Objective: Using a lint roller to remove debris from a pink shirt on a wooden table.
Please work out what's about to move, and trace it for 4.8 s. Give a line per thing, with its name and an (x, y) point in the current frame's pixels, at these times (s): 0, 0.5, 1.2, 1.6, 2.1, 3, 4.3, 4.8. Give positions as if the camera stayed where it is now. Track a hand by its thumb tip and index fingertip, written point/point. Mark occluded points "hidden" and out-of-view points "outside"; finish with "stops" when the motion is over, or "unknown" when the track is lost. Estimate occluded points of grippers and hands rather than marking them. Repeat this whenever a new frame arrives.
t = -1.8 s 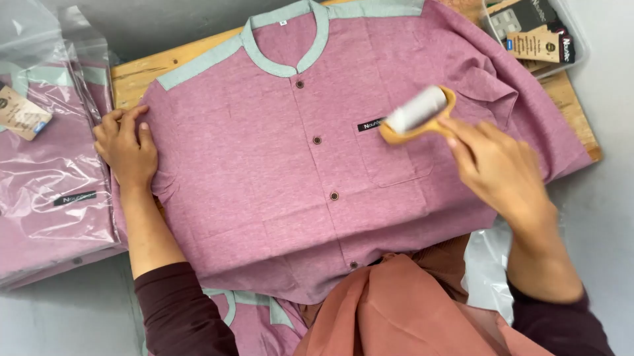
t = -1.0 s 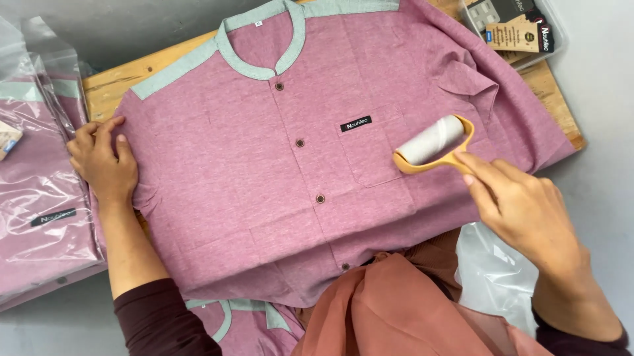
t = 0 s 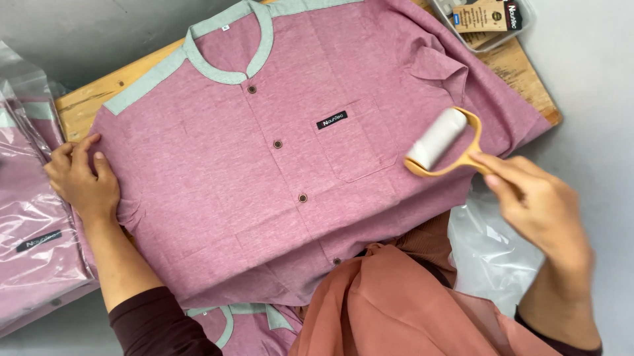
lint roller with yellow handle: (451, 148) (325, 117) (361, 164) (395, 145) (368, 182) (300, 87) (340, 124) (286, 26)
pink button-up shirt with grey collar: (286, 162) (286, 162) (293, 161) (294, 158) stops
left hand: (96, 155)/(96, 137) (95, 159)/(94, 139) (172, 311)/(156, 316) (171, 296)/(154, 307) (169, 297)/(154, 306) (171, 294)/(159, 302) stops
right hand: (490, 179)/(475, 152) (355, 117)/(342, 108) (395, 161)/(374, 157) (439, 145)/(415, 133) (406, 220)/(390, 189) (315, 112)/(307, 86) (358, 164)/(344, 130) (313, 38)/(297, 18)

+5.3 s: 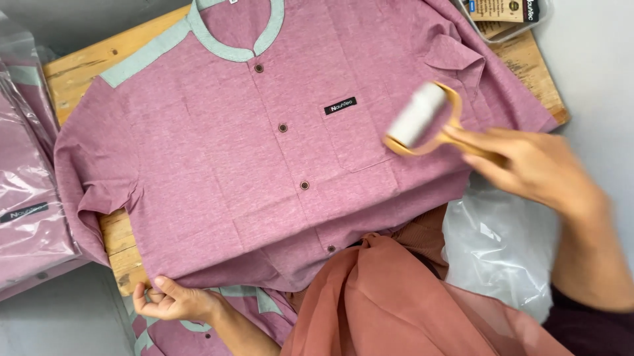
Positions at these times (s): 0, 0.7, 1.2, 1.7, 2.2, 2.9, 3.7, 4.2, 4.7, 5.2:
lint roller with yellow handle: (429, 124) (465, 125) (243, 206) (209, 215) (503, 31) (532, 6) stops
pink button-up shirt with grey collar: (291, 147) (287, 146) (292, 138) (293, 138) (286, 144) (288, 148) (294, 165) (316, 177) (273, 111) (278, 102)
left hand: (155, 280)/(141, 287) (153, 280)/(141, 286) (149, 284)/(132, 288) (147, 284)/(128, 290) (152, 288)/(135, 291) (156, 286)/(142, 295) (94, 297)/(105, 306) outside/(18, 327) outside (87, 77)/(87, 81)
right hand: (466, 161)/(444, 137) (515, 126)/(492, 112) (267, 205)/(254, 206) (240, 211)/(222, 213) (519, 83)/(537, 48) (489, 161)/(492, 154) (533, 102)/(526, 114) unknown

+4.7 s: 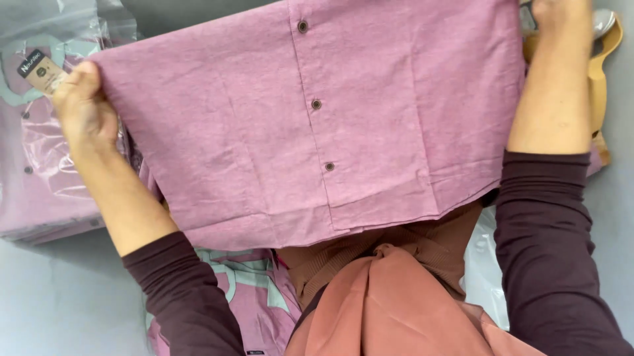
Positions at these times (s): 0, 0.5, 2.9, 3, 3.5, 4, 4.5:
lint roller with yellow handle: (597, 54) (597, 54) (529, 24) (405, 41) (167, 67) (268, 47) (248, 55)
left hand: (95, 61)/(92, 72) (163, 66)/(162, 70) (143, 115)/(141, 102) (147, 93)/(139, 85) (128, 89)/(114, 75) (129, 85)/(123, 72) (137, 76)/(127, 71)
right hand: (622, 43)/(615, 55) outside (560, 56)/(569, 68) (435, 58)/(445, 24) (195, 54)/(202, 61) (297, 28)/(285, 22) (282, 42)/(282, 50)

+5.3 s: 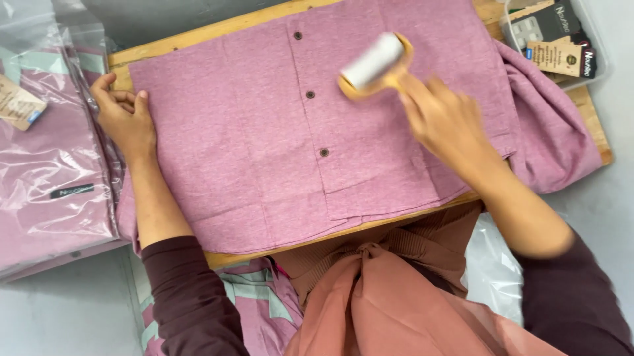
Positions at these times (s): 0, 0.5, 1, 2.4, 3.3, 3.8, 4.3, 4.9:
lint roller with yellow handle: (378, 69) (384, 20) (464, 132) (332, 5) (337, 113) (441, 160) (515, 137) (407, 113)
right hand: (406, 93)/(397, 77) (401, 37)/(398, 25) (494, 161)/(487, 134) (349, 27)/(343, 2) (373, 132)/(354, 114) (482, 171)/(456, 156) (559, 135)/(535, 123) (453, 133)/(423, 113)

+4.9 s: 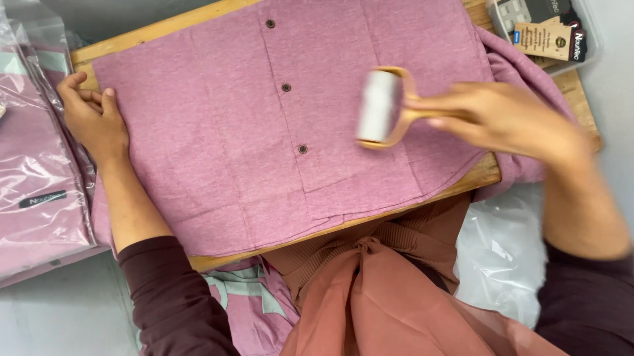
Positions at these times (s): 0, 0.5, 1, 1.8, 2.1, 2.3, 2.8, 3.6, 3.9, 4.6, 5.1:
lint roller with yellow handle: (387, 107) (305, 7) (464, 102) (453, 64) outside outside (466, 134) (473, 160) (263, 187) (298, 144) (137, 132)
left hand: (107, 92)/(85, 77) (107, 92)/(86, 77) (109, 92)/(88, 77) (109, 94)/(89, 80) (111, 94)/(89, 79) (110, 95)/(89, 80) (106, 95)/(86, 79) (119, 167)/(97, 140) (109, 280)/(90, 273) (34, 345)/outside (34, 222)/outside
right hand: (435, 127)/(405, 106) (322, 41)/(321, 5) (507, 124)/(485, 96) (493, 87)/(470, 61) (434, 19)/outside (421, 5)/outside (503, 169)/(488, 140) (515, 193)/(505, 167) (291, 188)/(275, 181) (339, 143)/(315, 135) (169, 133)/(147, 132)

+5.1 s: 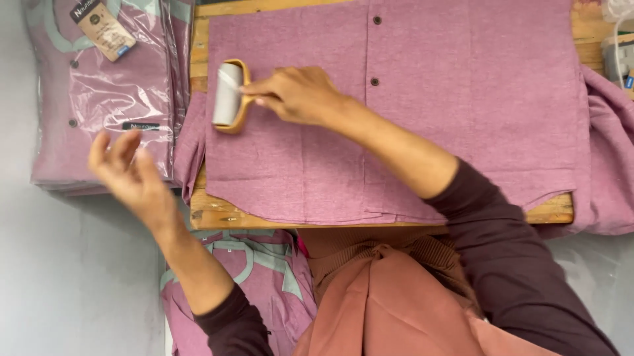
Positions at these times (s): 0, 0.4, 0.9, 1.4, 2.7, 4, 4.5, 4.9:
lint roller with yellow handle: (234, 95) (358, 59) (291, 39) (242, 26) (354, 138) (249, 52) (360, 173) (296, 166)
left hand: (137, 149)/(105, 134) (222, 37)/(203, 17) (211, 28)/outside (206, 27)/outside (214, 52)/(179, 4) (207, 32)/(185, 7) (210, 51)/(190, 11) (226, 133)/(211, 102)
right hand: (259, 102)/(241, 97) (388, 54)/(371, 46) (316, 32)/(299, 33) (265, 29)/(248, 23) (398, 173)/(368, 141) (276, 80)/(257, 57) (417, 188)/(372, 173) (336, 188)/(312, 173)

